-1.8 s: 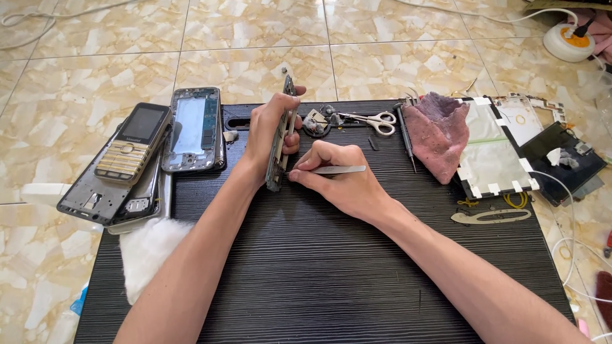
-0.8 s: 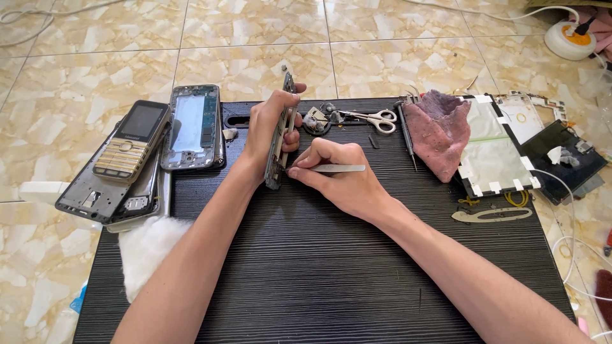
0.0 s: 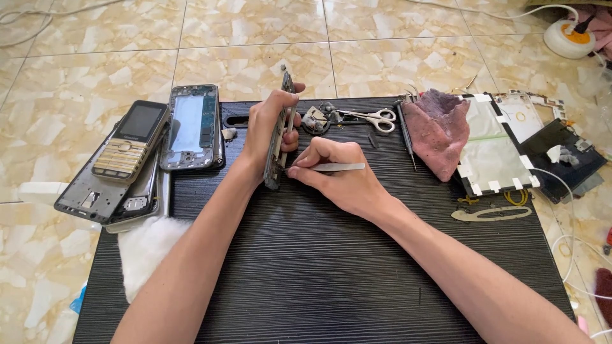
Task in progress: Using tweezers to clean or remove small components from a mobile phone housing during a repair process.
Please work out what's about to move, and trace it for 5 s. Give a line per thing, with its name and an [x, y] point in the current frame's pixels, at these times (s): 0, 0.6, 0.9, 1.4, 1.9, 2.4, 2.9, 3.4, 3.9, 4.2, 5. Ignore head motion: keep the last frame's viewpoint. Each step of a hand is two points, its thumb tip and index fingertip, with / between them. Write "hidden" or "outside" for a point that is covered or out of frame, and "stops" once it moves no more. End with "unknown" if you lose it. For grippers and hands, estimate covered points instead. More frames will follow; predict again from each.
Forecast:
left hand: [294, 94]/[304, 88] [293, 93]/[303, 88] [294, 94]/[304, 87] [292, 94]/[302, 87] [293, 93]/[303, 87] [292, 93]/[302, 87] [292, 95]/[303, 85] [291, 94]/[302, 86] [291, 95]/[303, 86] [290, 95]/[302, 86] [291, 119]/[306, 84]

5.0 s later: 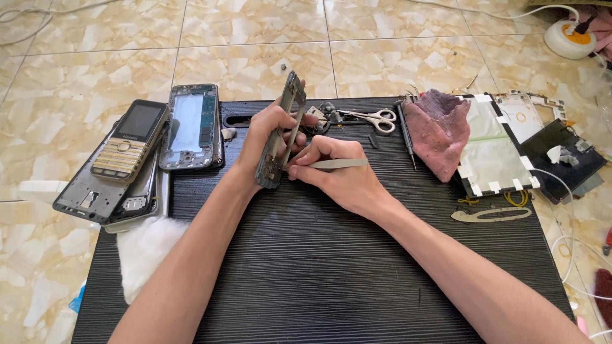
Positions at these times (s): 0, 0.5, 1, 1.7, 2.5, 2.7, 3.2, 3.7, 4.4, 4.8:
silver metal tweezers: [328, 164] [328, 167] [326, 166] [325, 165] [325, 167] [325, 167] [319, 174] [321, 172] [320, 174] [318, 181]
left hand: [291, 120]/[306, 85] [291, 129]/[313, 102] [290, 128]/[312, 115] [291, 125]/[312, 116] [289, 125]/[311, 114] [289, 126]/[309, 115] [289, 122]/[311, 103] [288, 126]/[308, 117] [289, 125]/[306, 108] [289, 123]/[308, 108]

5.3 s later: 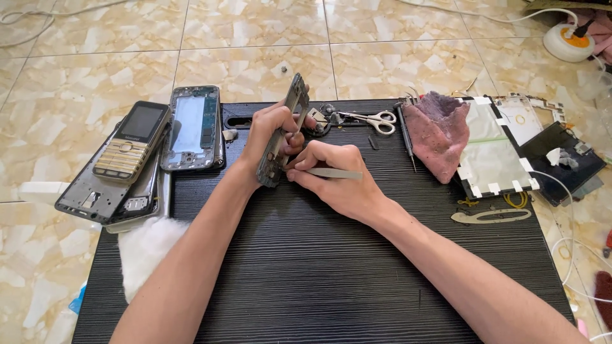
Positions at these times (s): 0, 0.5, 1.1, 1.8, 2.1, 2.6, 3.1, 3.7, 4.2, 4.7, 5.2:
silver metal tweezers: [323, 172] [326, 171] [324, 169] [321, 167] [322, 167] [322, 173] [320, 176] [352, 148] [357, 137] stops
left hand: [288, 127]/[305, 116] [288, 125]/[306, 114] [286, 122]/[311, 119] [286, 120]/[310, 116] [286, 119]/[309, 116] [286, 117]/[312, 116] [286, 120]/[311, 117] [270, 100]/[310, 92] [262, 108]/[285, 99] [256, 110]/[285, 113] [256, 111]/[281, 112]
right hand: [295, 174]/[303, 172] [293, 173]/[301, 173] [292, 173]/[301, 171] [293, 174]/[297, 172] [292, 175]/[297, 169] [293, 177]/[301, 174] [290, 177]/[300, 175] [314, 146]/[327, 147] [326, 146]/[330, 139] [325, 151]/[333, 147] [326, 144]/[342, 147]

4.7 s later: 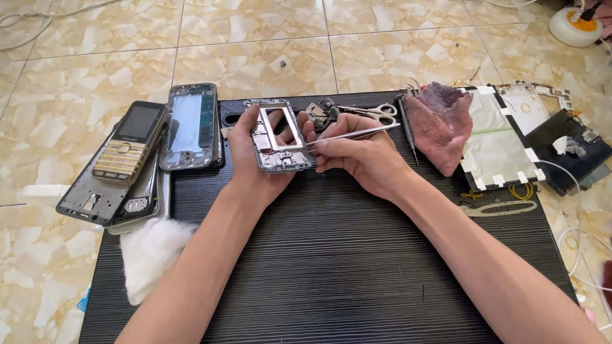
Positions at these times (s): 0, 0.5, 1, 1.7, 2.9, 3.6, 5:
silver metal tweezers: [352, 134] [355, 134] [352, 135] [351, 137] [348, 137] [347, 136] [336, 142]
left hand: [252, 106]/[282, 108] [251, 108]/[278, 108] [259, 112]/[270, 108] [259, 121]/[268, 93] [259, 120]/[266, 91] [257, 119]/[267, 90] [258, 76]/[262, 58]
right hand: [322, 147]/[331, 142] [323, 139]/[340, 142] [318, 143]/[338, 144] [319, 144]/[340, 144] [320, 143]/[319, 150] [318, 142]/[321, 147] [304, 170]/[297, 164]

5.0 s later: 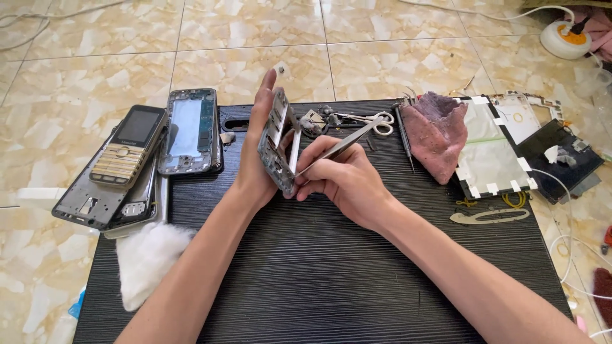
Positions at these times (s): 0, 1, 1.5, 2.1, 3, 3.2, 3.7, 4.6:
gray metal phone frame: [279, 143] [273, 148] [277, 124] [320, 126] [299, 137] [291, 144] [297, 155] [294, 159]
silver metal tweezers: [338, 148] [321, 170] [339, 151] [361, 140] [377, 132] [389, 120] [367, 122] [364, 128]
left hand: [263, 83]/[266, 65] [265, 107]/[279, 118] [265, 78]/[287, 98] [338, 167]/[326, 95] [318, 179]/[309, 101] [313, 176]/[315, 122] [308, 178]/[319, 138] [309, 184]/[318, 144]
right hand: [306, 175]/[299, 170] [286, 183]/[275, 188] [303, 163]/[286, 137] [329, 149]/[326, 129] [345, 150]/[346, 138] [354, 134]/[361, 126] [332, 139]/[342, 137] [326, 145]/[348, 146]

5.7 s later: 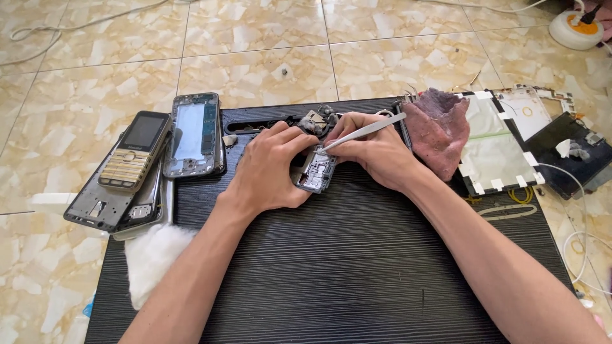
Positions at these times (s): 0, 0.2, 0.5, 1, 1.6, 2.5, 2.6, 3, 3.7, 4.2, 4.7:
silver metal tweezers: [363, 132] [362, 130] [364, 130] [363, 128] [362, 129] [362, 128] [361, 127] [363, 126] [374, 124] [378, 114] [380, 118]
right hand: [323, 148]/[341, 147] [324, 146]/[341, 145] [325, 145]/[343, 145] [326, 140]/[344, 142] [325, 143]/[345, 144] [322, 143]/[343, 145] [323, 143]/[345, 144] [326, 144]/[345, 145] [334, 143]/[339, 136] [352, 141]/[349, 132] [347, 130]/[344, 125]

